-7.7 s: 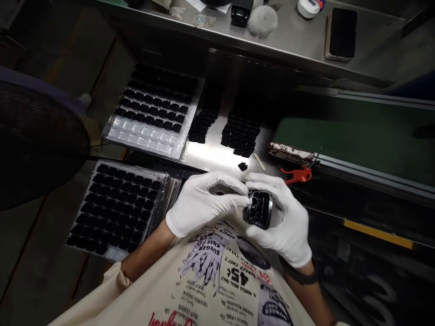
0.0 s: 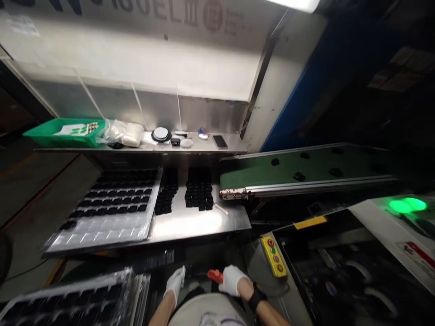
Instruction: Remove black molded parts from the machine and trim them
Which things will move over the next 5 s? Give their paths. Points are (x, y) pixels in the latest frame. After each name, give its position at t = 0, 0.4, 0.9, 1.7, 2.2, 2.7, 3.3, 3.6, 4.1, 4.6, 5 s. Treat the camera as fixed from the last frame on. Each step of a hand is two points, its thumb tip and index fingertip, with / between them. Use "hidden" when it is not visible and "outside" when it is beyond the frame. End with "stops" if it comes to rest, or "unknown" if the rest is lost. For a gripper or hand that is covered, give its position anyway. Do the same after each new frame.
red air blow gun: (215, 275) (212, 276) (214, 276) (212, 276) (207, 281) (208, 277) (210, 276) (213, 277) (247, 196) (243, 202) (243, 202)
black molded plastic housing: (184, 272) (187, 271) (189, 278) (183, 274) (175, 273) (177, 275) (184, 278) (183, 271) (187, 249) (171, 273) (201, 228)
left hand: (193, 256)/(188, 270) (186, 262)/(186, 270) (185, 284)/(186, 284) (181, 267)/(182, 276) (174, 270)/(174, 276) (176, 271)/(174, 277) (181, 285)/(183, 283) (186, 266)/(182, 270) (190, 252)/(188, 250) (181, 240)/(188, 264) (200, 221)/(197, 237)
right hand: (225, 284)/(224, 282) (219, 285)/(224, 284) (219, 289)/(224, 287) (218, 286)/(224, 287) (212, 292)/(218, 293) (212, 286)/(218, 288) (217, 287)/(221, 285) (220, 288)/(223, 286) (242, 200)/(242, 206) unknown

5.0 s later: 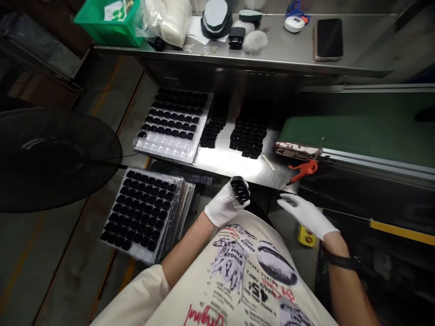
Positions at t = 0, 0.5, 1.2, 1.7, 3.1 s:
black molded plastic housing: (240, 190) (283, 195) (295, 207) (278, 198) (207, 199)
left hand: (241, 185)/(232, 194) (285, 191)/(280, 190) (277, 173)/(281, 190) (277, 197)/(272, 195) (208, 201)/(204, 206)
right hand: (280, 201)/(280, 196) (272, 196)/(273, 179) (276, 220)/(280, 190) (268, 197)/(262, 179) (269, 169)/(263, 169)

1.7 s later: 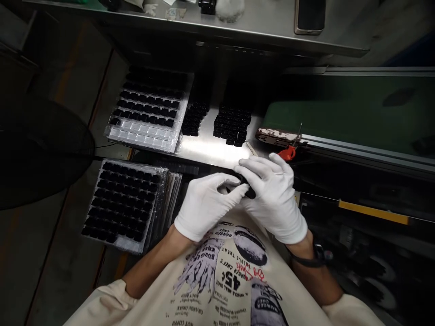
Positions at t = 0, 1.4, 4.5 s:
black molded plastic housing: (247, 187) (187, 189) (364, 288)
left hand: (246, 186)/(242, 184) (188, 192)/(184, 196) unknown
right hand: (239, 185)/(231, 167) (244, 156)/(239, 157) (363, 275)/(356, 275)

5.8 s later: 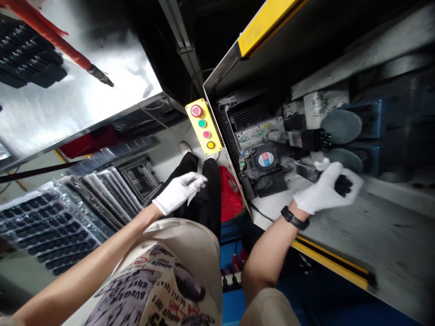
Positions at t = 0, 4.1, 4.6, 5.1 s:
black molded plastic housing: (343, 186) hidden hidden (124, 128)
left hand: (204, 179)/(205, 180) (324, 118)/(302, 126) unknown

